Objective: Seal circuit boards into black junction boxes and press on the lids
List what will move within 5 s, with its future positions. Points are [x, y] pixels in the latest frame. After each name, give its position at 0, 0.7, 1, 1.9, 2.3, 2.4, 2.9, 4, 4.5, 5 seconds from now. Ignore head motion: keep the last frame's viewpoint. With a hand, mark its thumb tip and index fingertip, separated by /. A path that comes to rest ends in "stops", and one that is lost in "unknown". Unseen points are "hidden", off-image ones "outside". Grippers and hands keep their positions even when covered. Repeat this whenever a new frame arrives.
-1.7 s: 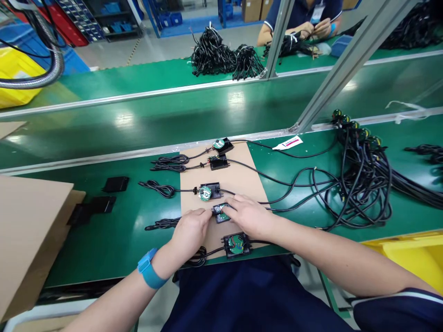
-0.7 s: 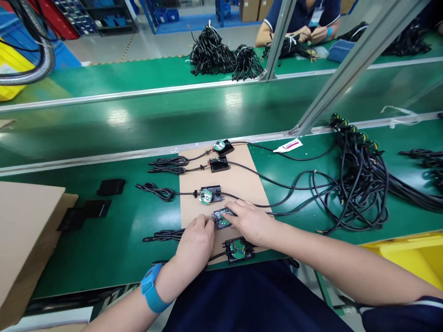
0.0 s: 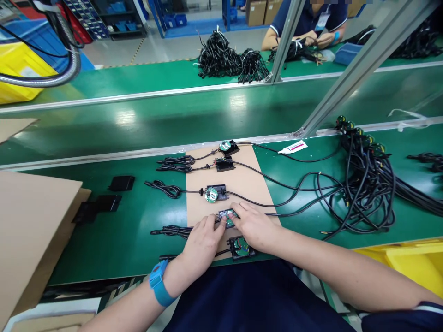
left hand: [218, 229]/[225, 218] [203, 222]/[213, 215] [199, 197]/[203, 184] [213, 194]/[205, 193] [212, 194]/[207, 190] [212, 195]/[208, 191] [212, 195]/[208, 190] [213, 196]/[211, 189] [213, 195]/[210, 189] [199, 198]/[202, 201]
right hand: [235, 223]/[230, 218] [233, 224]/[227, 218] [232, 196]/[228, 193] [228, 200]/[230, 204] [228, 198]/[228, 201] [229, 197]/[228, 199] [228, 189]/[229, 195] [230, 191]/[230, 199] [223, 201]/[215, 197] [220, 202]/[219, 202]

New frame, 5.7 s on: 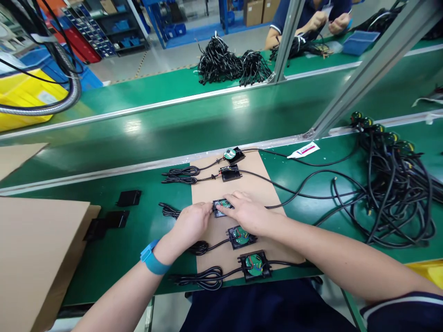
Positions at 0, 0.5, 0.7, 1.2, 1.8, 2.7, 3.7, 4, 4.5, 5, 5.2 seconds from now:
black junction box with circuit board and cables: [223, 207] [222, 208] [225, 217] stops
black junction box with circuit board and cables: [230, 173] [230, 173] [230, 173] [229, 179] [228, 181] [227, 181] [229, 190] stops
white glue tube: [305, 150] [305, 150] [305, 150] [305, 150] [305, 150] [299, 141] [313, 152] stops
left hand: [209, 210]/[210, 216] [208, 217]/[211, 218] [211, 208]/[211, 210] [218, 181]/[214, 180] [226, 182]/[220, 175] [225, 180]/[219, 177] [226, 192]/[221, 189] [225, 191]/[222, 189] [226, 190]/[223, 188] stops
right hand: [232, 213]/[217, 207] [226, 216]/[218, 213] [228, 223]/[222, 217] [242, 182]/[237, 180] [240, 185]/[240, 189] [297, 143]/[298, 144] [241, 189]/[242, 195] [242, 186]/[242, 189] [242, 185]/[244, 191] [238, 191]/[230, 188] [235, 198]/[234, 195]

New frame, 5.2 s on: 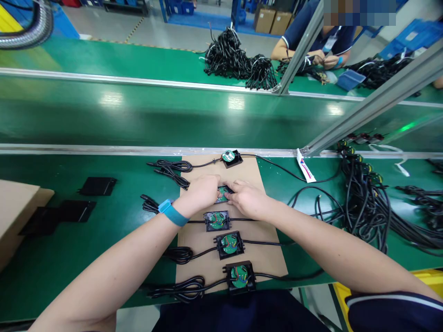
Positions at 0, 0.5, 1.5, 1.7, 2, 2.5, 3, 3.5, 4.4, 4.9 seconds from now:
black junction box with circuit board and cables: [223, 195] [221, 195] [219, 194] [220, 195] [220, 196] [222, 208] stops
black junction box with circuit board and cables: [232, 158] [232, 158] [232, 158] [232, 158] [232, 158] [231, 156] [226, 168] [224, 167] [225, 178] [226, 179]
left hand: [218, 191]/[218, 187] [206, 192]/[207, 193] [206, 195]/[205, 202] [207, 196]/[207, 202] [204, 198]/[207, 201] [213, 176]/[215, 167] [214, 168]/[214, 167] [226, 163]/[224, 159] [224, 176]/[220, 175] [224, 177]/[221, 174]
right hand: [228, 202]/[226, 199] [226, 202]/[223, 194] [227, 202]/[215, 192] [229, 201]/[217, 192] [227, 202]/[215, 192] [244, 174]/[235, 166] [240, 172]/[236, 170] [237, 174]/[235, 176] [239, 181]/[237, 182] [239, 185]/[238, 188]

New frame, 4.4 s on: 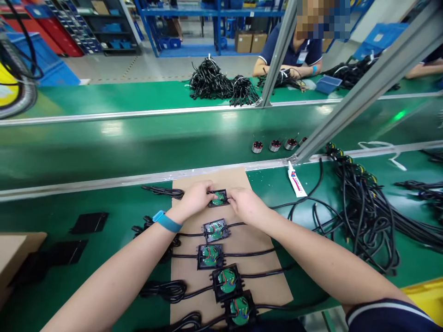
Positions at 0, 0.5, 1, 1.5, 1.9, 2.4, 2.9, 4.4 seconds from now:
left hand: [215, 197]/[211, 196] [216, 197]/[212, 195] [217, 196]/[214, 196] [217, 196]/[215, 196] [216, 197]/[217, 195] [210, 197]/[209, 190] [206, 199]/[207, 205] [207, 207]/[213, 199]
right hand: [230, 200]/[229, 201] [230, 205]/[229, 208] [234, 199]/[232, 202] [234, 201]/[231, 202] [233, 202]/[233, 203] [224, 208]/[222, 203] [224, 207]/[224, 207] [228, 210]/[221, 203]

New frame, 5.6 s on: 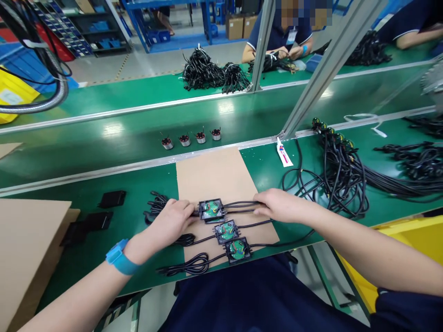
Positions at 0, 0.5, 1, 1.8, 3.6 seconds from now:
black junction box with circuit board and cables: [237, 250] [237, 250] [237, 250] hidden [206, 217]
black junction box with circuit board and cables: [226, 231] [226, 231] [226, 231] hidden [206, 212]
black junction box with circuit board and cables: [213, 216] [179, 196] [130, 112] [186, 124] [158, 136]
black junction box with circuit board and cables: [212, 212] [178, 192] [126, 106] [186, 123] [158, 133]
black junction box with circuit board and cables: [210, 208] [178, 189] [123, 102] [185, 119] [157, 130]
left hand: [193, 215]/[192, 217] [158, 196]/[163, 200] [100, 105]/[96, 109] [181, 128]/[178, 127] [165, 234]/[168, 225]
right hand: [258, 209]/[259, 209] [278, 182]/[274, 183] [249, 81]/[255, 84] [246, 117]/[245, 119] [288, 211]/[270, 206]

